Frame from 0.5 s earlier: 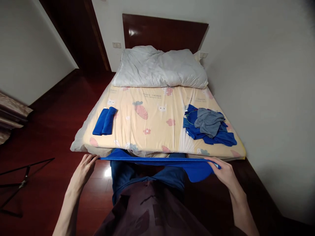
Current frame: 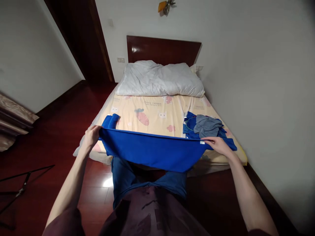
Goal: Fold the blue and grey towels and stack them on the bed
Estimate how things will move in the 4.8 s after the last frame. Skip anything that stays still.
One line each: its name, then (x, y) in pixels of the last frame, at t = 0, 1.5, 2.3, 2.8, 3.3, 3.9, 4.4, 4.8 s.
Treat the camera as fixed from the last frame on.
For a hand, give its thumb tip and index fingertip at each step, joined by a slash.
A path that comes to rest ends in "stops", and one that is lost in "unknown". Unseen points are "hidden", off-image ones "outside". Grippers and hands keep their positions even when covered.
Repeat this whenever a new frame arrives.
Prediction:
blue towel: (154, 151) (154, 122) (151, 137) stops
left hand: (100, 129)/(103, 129) (105, 107)/(109, 106) (112, 145)/(115, 145) (112, 151)/(114, 152) (139, 138)/(139, 132) (139, 142)/(140, 135) (140, 142)/(140, 135) (143, 141)/(143, 136)
right hand: (202, 140)/(200, 140) (202, 116)/(203, 117) (188, 150)/(186, 150) (191, 156)/(188, 156) (151, 140)/(151, 134) (179, 135)/(180, 132) (187, 130)/(189, 129) (145, 140)/(144, 135)

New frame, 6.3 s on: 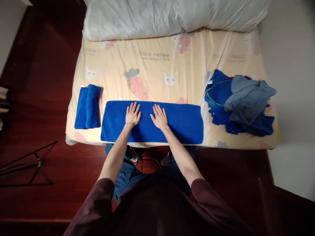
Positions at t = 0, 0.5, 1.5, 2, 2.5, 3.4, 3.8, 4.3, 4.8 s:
left hand: (141, 112)/(139, 104) (117, 106)/(111, 99) (116, 163)/(112, 156) (144, 159)/(145, 157) (152, 144)/(153, 142) (155, 141)/(155, 142) (155, 141)/(155, 143) (153, 143)/(152, 145) (127, 140)/(126, 144)
right hand: (152, 114)/(154, 106) (192, 109)/(196, 102) (191, 158)/(195, 150) (184, 159)/(186, 151) (184, 159)/(185, 151) (154, 103)/(153, 100) (153, 102)/(152, 100) (154, 98)/(152, 95) (167, 80)/(172, 78)

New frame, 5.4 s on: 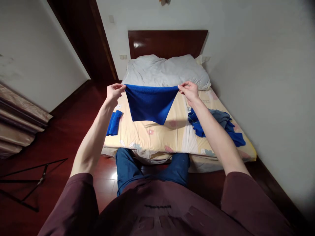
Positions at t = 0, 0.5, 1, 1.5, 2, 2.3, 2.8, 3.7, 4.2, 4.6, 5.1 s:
blue towel: (150, 103) (153, 113) (155, 126) (152, 103) (151, 131) (151, 135) stops
left hand: (126, 86)/(124, 87) (130, 97)/(126, 96) (131, 109)/(128, 108) (132, 92)/(130, 91) (136, 141)/(135, 140) (136, 146)/(134, 146) (135, 149)/(134, 150) (141, 125)/(139, 128) (141, 121)/(140, 121) (141, 120)/(140, 120) (143, 118)/(140, 119)
right hand: (176, 85)/(182, 86) (179, 98)/(185, 98) (183, 110)/(188, 109) (172, 95)/(177, 96) (165, 141)/(168, 144) (165, 147)/(168, 147) (168, 150)/(169, 150) (164, 129)/(165, 130) (163, 122)/(164, 123) (165, 122)/(165, 123) (163, 120)/(164, 121)

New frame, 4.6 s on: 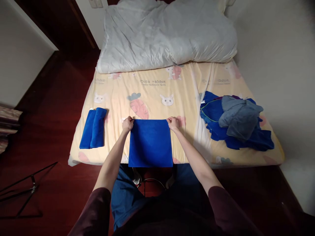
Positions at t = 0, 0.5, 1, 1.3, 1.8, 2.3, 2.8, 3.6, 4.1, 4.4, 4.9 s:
blue towel: (151, 143) (151, 142) (149, 129) (149, 128) (148, 131) (148, 133) (150, 143) (151, 143) (151, 140) stops
left hand: (133, 120)/(133, 120) (136, 119)/(133, 120) (137, 111)/(135, 106) (139, 116)/(136, 110) (133, 151)/(130, 143) (130, 149)/(129, 152) (131, 163)/(133, 160) (129, 165)/(133, 160) (132, 153)/(131, 155) (131, 153)/(131, 151) (143, 160)/(143, 150)
right hand: (167, 120)/(167, 121) (164, 118)/(166, 120) (157, 109)/(156, 105) (155, 115)/(158, 109) (168, 142)/(169, 135) (167, 146)/(169, 150) (171, 162)/(170, 160) (174, 160)/(171, 157) unknown

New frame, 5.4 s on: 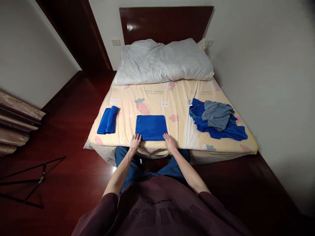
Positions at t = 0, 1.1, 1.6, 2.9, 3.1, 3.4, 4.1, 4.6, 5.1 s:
blue towel: (151, 128) (152, 131) (151, 131) (152, 135) (152, 135) (152, 135) (152, 135) (152, 135) (152, 138)
left hand: (138, 141)/(141, 136) (135, 137)/(135, 140) (138, 139)/(138, 136) (134, 147)/(140, 140) (133, 146)/(138, 140) (136, 139)/(136, 139) (149, 148)/(150, 140) (139, 142)/(143, 135) (134, 144)/(139, 139)
right hand: (168, 141)/(162, 136) (169, 135)/(169, 141) (164, 138)/(164, 135) (170, 146)/(165, 139) (169, 145)/(166, 139) (168, 139)/(169, 137) (153, 146)/(151, 139) (164, 142)/(159, 135) (167, 144)/(163, 138)

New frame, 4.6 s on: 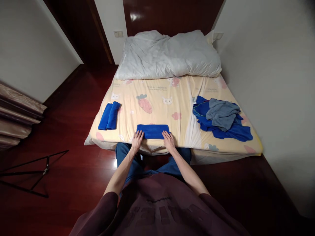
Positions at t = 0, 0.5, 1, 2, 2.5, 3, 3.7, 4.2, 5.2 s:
blue towel: (153, 132) (153, 135) (153, 134) (153, 132) (153, 132) (152, 133) (148, 130) (126, 116) (116, 118)
left hand: (140, 139)/(144, 132) (135, 141)/(140, 135) (137, 136)/(137, 135) (147, 139)/(149, 132) (141, 139)/(141, 131) (141, 135)/(140, 137) (136, 124)/(134, 127) (119, 109)/(119, 106) (108, 113)/(102, 104)
right hand: (166, 139)/(161, 132) (169, 141)/(165, 136) (168, 135)/(170, 133) (151, 138)/(150, 132) (163, 134)/(161, 130) (168, 134)/(165, 129) (163, 135)/(161, 133) (131, 129)/(132, 125) (122, 132)/(124, 123)

